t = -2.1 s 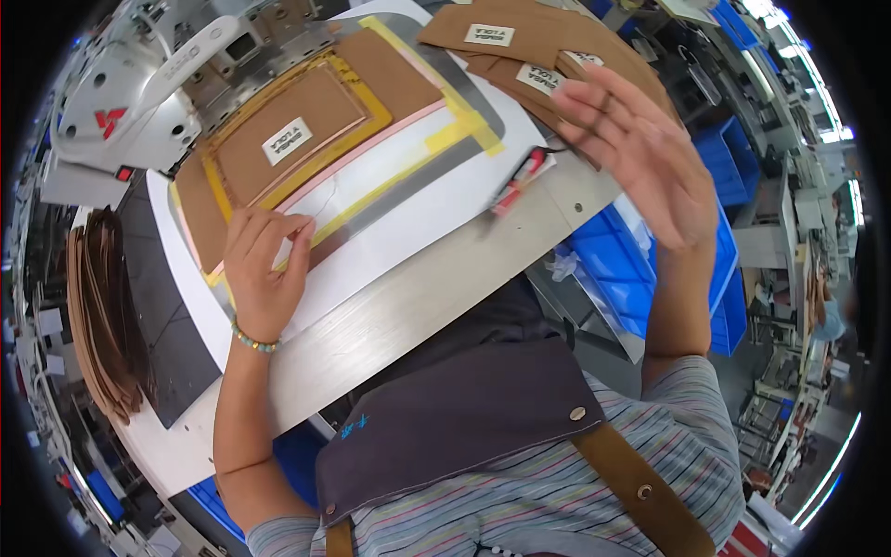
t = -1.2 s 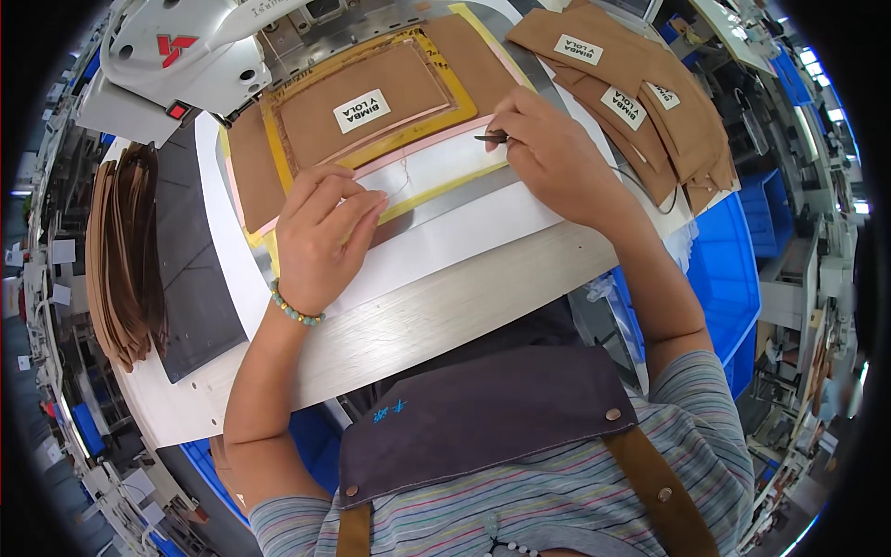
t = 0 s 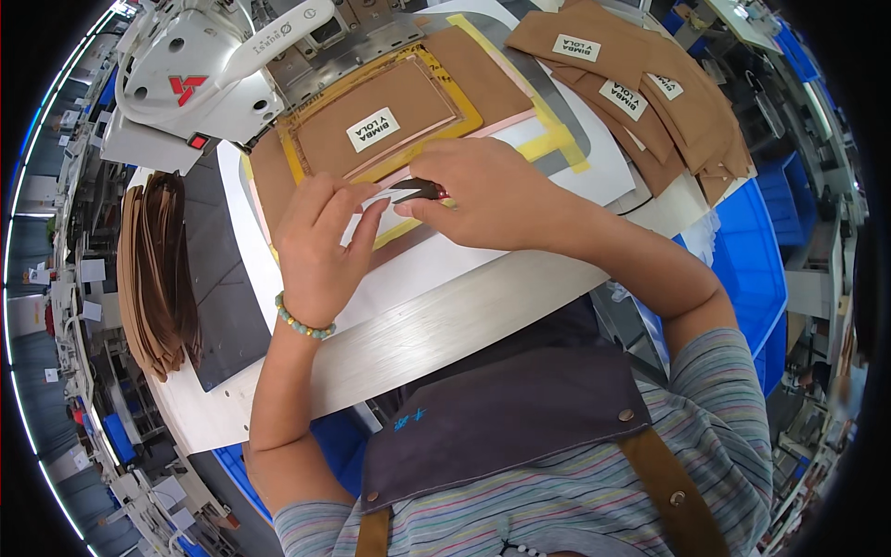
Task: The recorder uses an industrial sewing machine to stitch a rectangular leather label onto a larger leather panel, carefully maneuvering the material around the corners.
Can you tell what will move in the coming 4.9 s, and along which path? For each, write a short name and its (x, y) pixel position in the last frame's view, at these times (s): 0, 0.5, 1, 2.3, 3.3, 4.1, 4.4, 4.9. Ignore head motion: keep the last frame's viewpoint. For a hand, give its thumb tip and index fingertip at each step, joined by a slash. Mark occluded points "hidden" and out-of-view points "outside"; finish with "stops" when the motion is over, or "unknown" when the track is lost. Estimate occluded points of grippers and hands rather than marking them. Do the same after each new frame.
red and black thread snips with cord: (420, 191) (504, 163) (566, 148) hidden (577, 149) stops
left hand: (378, 208)/(371, 192) (374, 202)/(372, 195) (349, 265)/(341, 230) (291, 182)/(289, 181) (294, 193)/(291, 191) (293, 177)/(290, 174) (300, 182)/(297, 178) (313, 166)/(309, 162)
right hand: (410, 212)/(433, 191) (484, 233)/(498, 216) (569, 178)/(568, 135) (486, 91)/(477, 73) outside outside unknown

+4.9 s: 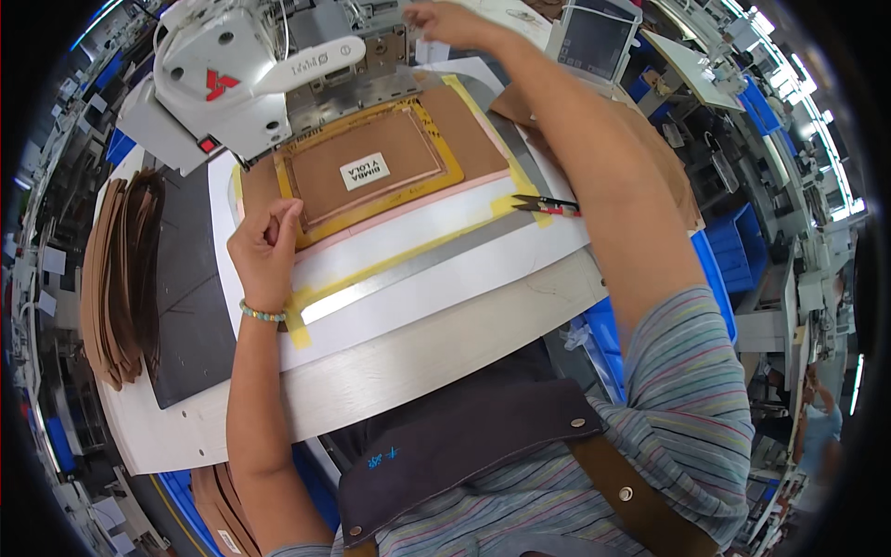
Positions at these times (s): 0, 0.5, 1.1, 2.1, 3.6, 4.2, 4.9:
left hand: (295, 208)/(292, 204) (287, 222)/(284, 218) (283, 236)/(280, 232) (279, 214)/(273, 210) stops
right hand: (417, 34)/(408, 27) (446, 31)/(446, 35) (434, 16)/(438, 15) (279, 146)/(274, 146) (267, 147)/(265, 152) (254, 150)/(254, 152) (272, 152)/(274, 164)

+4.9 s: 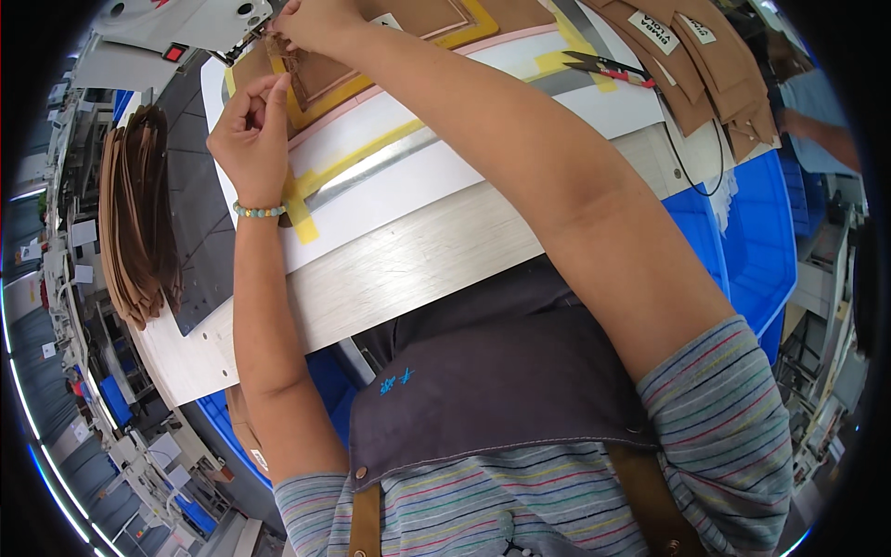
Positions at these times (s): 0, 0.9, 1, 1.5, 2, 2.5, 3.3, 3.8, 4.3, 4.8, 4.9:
red and black thread snips with cord: (610, 68) (610, 68) (610, 68) (606, 65) (309, 16) (258, 36) (276, 31) (295, 34) (272, 40) (288, 44) (291, 41)
left hand: (283, 82)/(278, 80) (275, 92)/(268, 90) (277, 84)/(272, 83) (267, 90)/(264, 89) (261, 93)/(259, 93) (262, 98)/(257, 98) unknown
right hand: (273, 28)/(278, 40) outside (601, 27)/(616, 26) (627, 91)/(635, 78) (314, 11)/(346, 26) (253, 40)/(256, 51) (263, 36)/(264, 56) (266, 27)/(273, 37) (257, 32)/(259, 43) (284, 30)/(273, 44) (288, 32)/(276, 45)

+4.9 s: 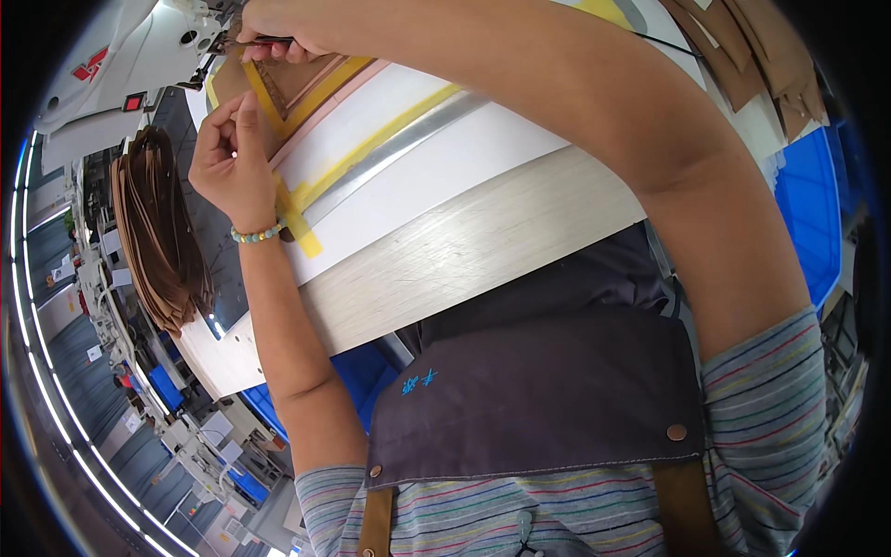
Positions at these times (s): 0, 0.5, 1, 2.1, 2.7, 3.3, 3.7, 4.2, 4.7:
red and black thread snips with cord: (265, 40) hidden hidden hidden hidden (274, 7) (289, 19) hidden hidden
left hand: (250, 100)/(246, 98) (248, 103)/(244, 101) (266, 71)/(261, 71) (250, 103)/(246, 101) (250, 100)/(249, 98) (259, 98)/(255, 95) (274, 60)/(261, 45) (290, 39)/(288, 20) (264, 56)/(262, 50)
right hand: (261, 31)/(251, 48) (228, 60)/(231, 63) (236, 25)/(240, 26) (246, 41)/(259, 42) (267, 66)/(278, 62) (303, 16)/(315, 5) (309, 22)/(324, 10) (307, 22)/(329, 7) outside

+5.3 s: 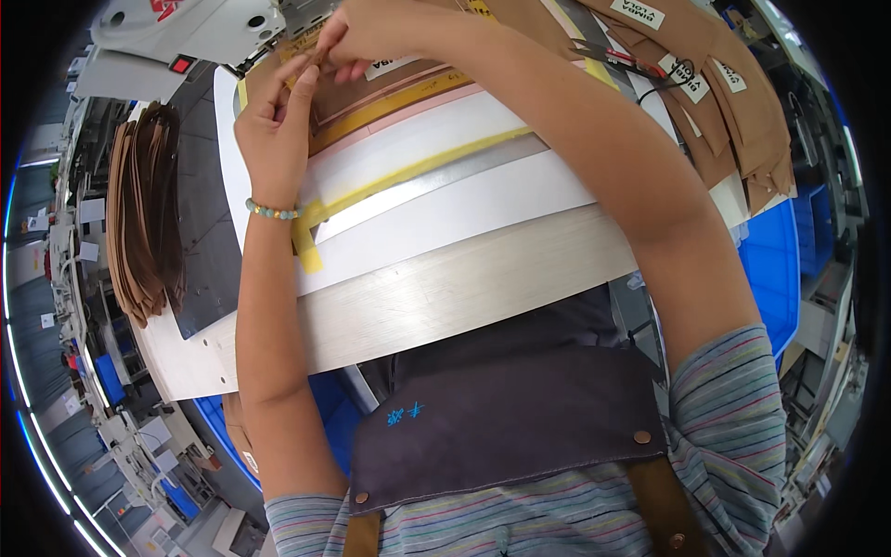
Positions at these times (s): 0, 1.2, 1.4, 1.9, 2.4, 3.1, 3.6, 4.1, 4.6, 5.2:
left hand: (316, 76)/(308, 62) (291, 88)/(282, 74) (287, 96)/(278, 84) (289, 92)/(282, 79) (285, 94)/(279, 83) (291, 94)/(284, 83) (291, 94)/(285, 81) (290, 96)/(284, 86) (289, 96)/(284, 85) (300, 93)/(296, 84)
right hand: (325, 68)/(315, 71) (257, 58)/(253, 51) (254, 66)/(249, 54) (265, 59)/(266, 46) (258, 69)/(265, 60) (263, 64)/(263, 53) (269, 67)/(271, 53) (294, 57)/(303, 55) (274, 60)/(274, 47) (275, 59)/(269, 45)

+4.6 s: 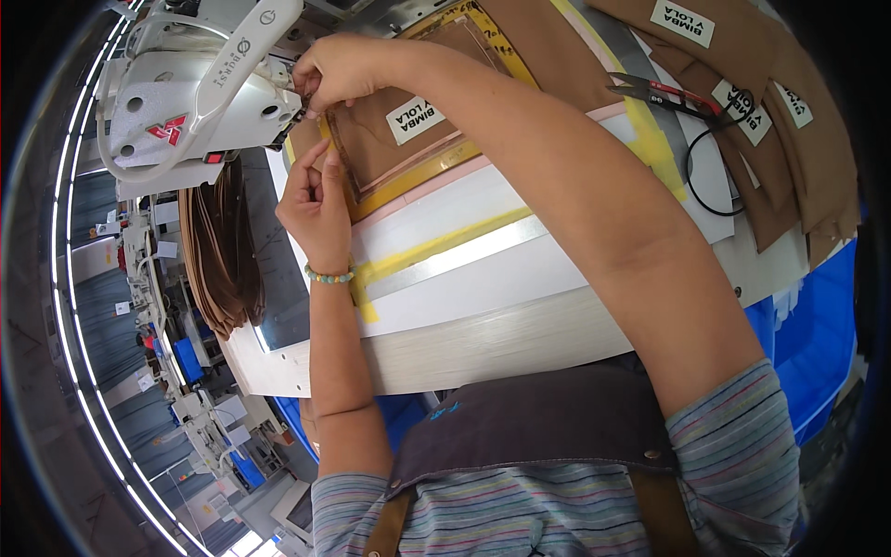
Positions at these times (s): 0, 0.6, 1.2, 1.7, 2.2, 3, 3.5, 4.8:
left hand: (332, 156)/(327, 143) (343, 152)/(338, 141) (352, 149)/(348, 137) (347, 149)/(345, 138) (345, 153)/(343, 141) (358, 148)/(356, 136) stops
right hand: (312, 117)/(310, 100) (313, 115)/(305, 99) (335, 112)/(333, 92) unknown

